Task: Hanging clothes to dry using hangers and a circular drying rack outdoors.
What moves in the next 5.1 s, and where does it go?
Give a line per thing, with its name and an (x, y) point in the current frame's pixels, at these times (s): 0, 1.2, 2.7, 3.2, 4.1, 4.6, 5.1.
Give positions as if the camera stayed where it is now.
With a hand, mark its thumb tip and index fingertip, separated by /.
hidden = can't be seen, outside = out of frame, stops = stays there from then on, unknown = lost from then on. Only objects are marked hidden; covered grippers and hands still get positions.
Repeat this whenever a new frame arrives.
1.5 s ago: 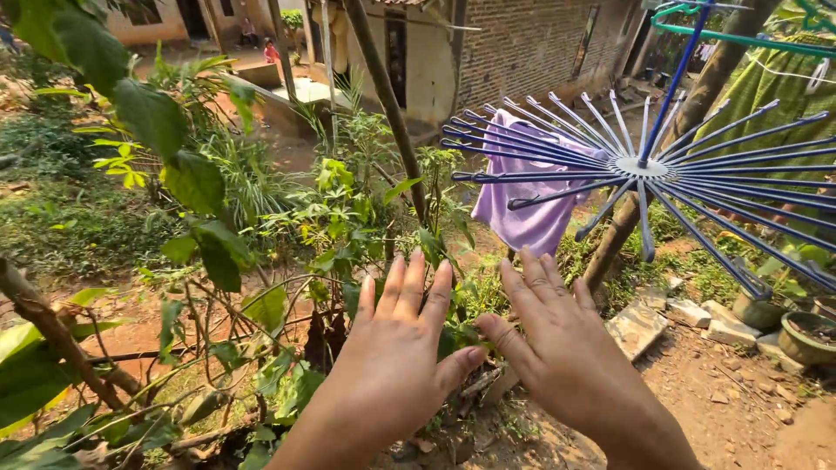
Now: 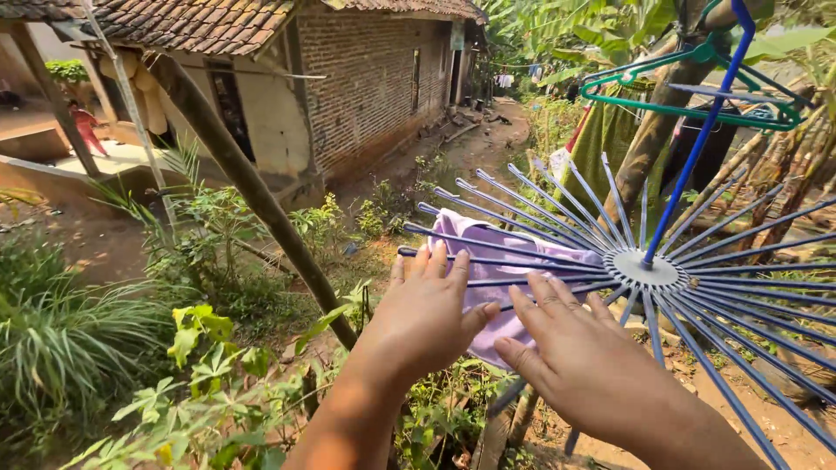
lilac garment: (503, 274) (500, 284) (319, 230) (344, 243) outside outside hidden
left hand: (493, 310)/(456, 249) (463, 227)/(460, 225) (243, 167)/(240, 174) (253, 185)/(255, 198) (675, 430)/(615, 418) unknown
right hand: (501, 347)/(517, 284) (487, 302)/(501, 264) (474, 302)/(497, 286) (355, 373)/(369, 291) (635, 425)/(594, 422) outside unknown

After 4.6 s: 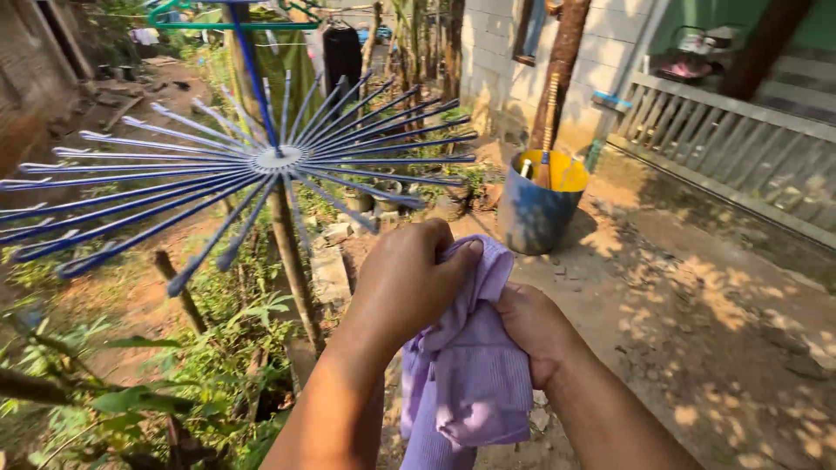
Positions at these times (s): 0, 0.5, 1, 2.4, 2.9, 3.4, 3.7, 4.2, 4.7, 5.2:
lilac garment: (464, 359) (647, 329) (718, 329) outside outside outside outside outside outside outside
left hand: (478, 247)/(446, 265) (703, 219)/(674, 232) (782, 273)/(728, 261) outside outside outside outside outside outside outside
right hand: (477, 281)/(455, 287) (649, 341)/(639, 322) (764, 338)/(743, 345) outside outside outside outside outside outside outside

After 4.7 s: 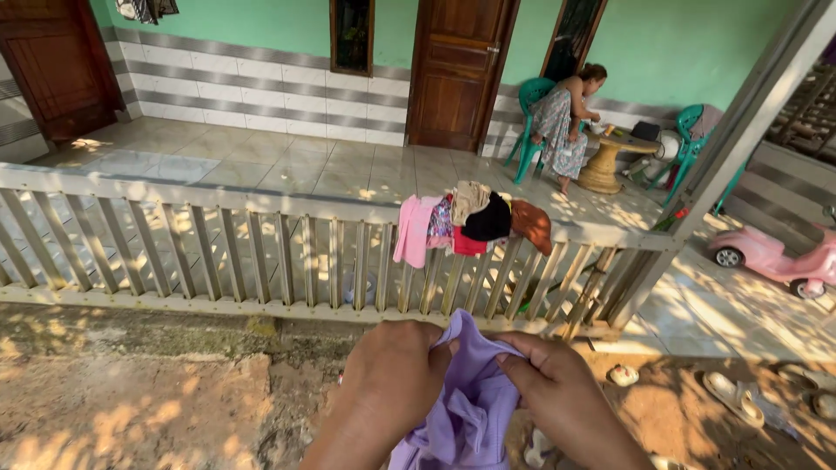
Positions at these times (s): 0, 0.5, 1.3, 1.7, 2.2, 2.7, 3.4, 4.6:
lilac garment: (464, 398) (440, 249) (438, 168) (450, 114) (442, 195) (462, 193) hidden hidden
left hand: (445, 349)/(434, 351) (434, 220)/(422, 229) (436, 140)/(430, 147) (438, 121)/(439, 110) (436, 194)/(419, 190) (453, 181)/(416, 167) (447, 204)/(385, 196) outside
right hand: (500, 367)/(487, 354) (461, 241)/(451, 240) (453, 159)/(443, 158) (460, 125)/(452, 114) (438, 221)/(440, 225) (446, 198)/(436, 181) (417, 216)/(388, 194) (502, 453)/(399, 415)

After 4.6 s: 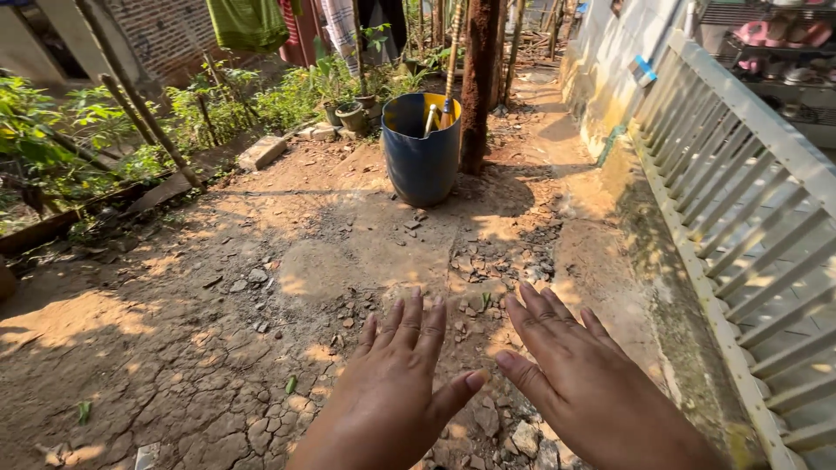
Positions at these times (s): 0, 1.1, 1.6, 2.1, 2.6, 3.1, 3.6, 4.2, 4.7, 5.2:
left hand: (479, 376)/(434, 301) (338, 166)/(306, 142) (277, 129)/(253, 108) (255, 98)/(231, 75) (265, 61)/(245, 44) (234, 40)/(215, 24) (207, 21)/(189, 6) (201, 18)/(187, 6) (209, 7)/outside outside
right hand: (504, 359)/(520, 299) (358, 164)/(368, 139) (302, 134)/(310, 112) (273, 98)/(275, 77) (275, 60)/(276, 42) (240, 35)/(243, 18) (217, 20)/(217, 5) (215, 13)/(218, 3) (222, 9)/(225, 1) (211, 0)/outside

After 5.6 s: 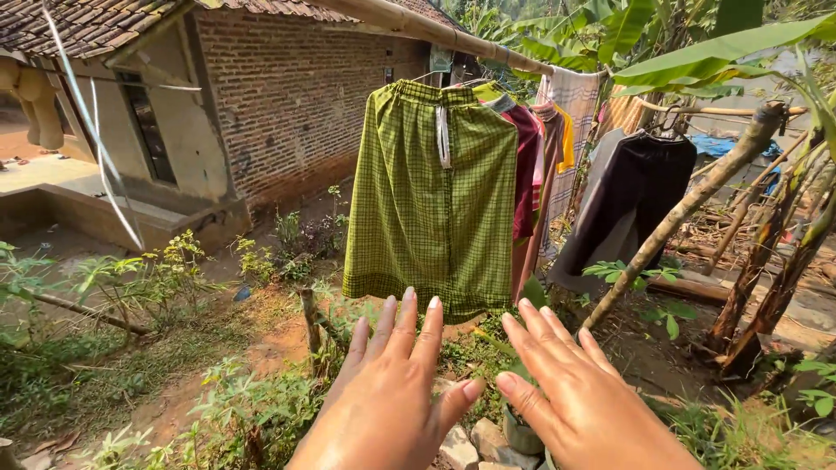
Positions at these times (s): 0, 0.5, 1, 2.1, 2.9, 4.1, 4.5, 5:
green plaid skirt with wire hanger: (431, 202) (431, 202) (431, 202) (468, 196) (576, 300) outside outside hidden
left hand: (477, 388)/(429, 300) (474, 238)/(438, 181) (467, 168)/(438, 129) (461, 118)/(449, 85) (561, 195)/(564, 151) outside outside unknown
right hand: (508, 386)/(511, 315) (494, 234)/(496, 192) (473, 158)/(482, 130) (482, 109)/(486, 111) (619, 222)/(623, 225) outside outside unknown

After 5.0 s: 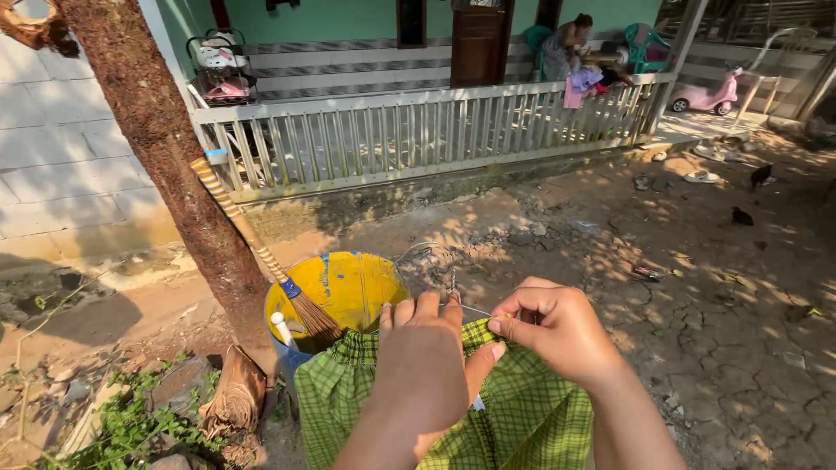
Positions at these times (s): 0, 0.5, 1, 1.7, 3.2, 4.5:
green plaid skirt with wire hanger: (477, 411) (514, 323) (547, 285) (642, 236) (636, 154) (670, 103)
left hand: (500, 352)/(453, 301) (515, 292)/(485, 255) (542, 222)/(514, 234) (645, 178)/(624, 190) (631, 111)/(624, 117) (663, 68)/(658, 74)
right hand: (496, 327)/(497, 320) (531, 283)/(525, 271) (555, 246)/(556, 244) (665, 193)/(666, 191) (665, 124)/(661, 126) (686, 82)/(681, 78)

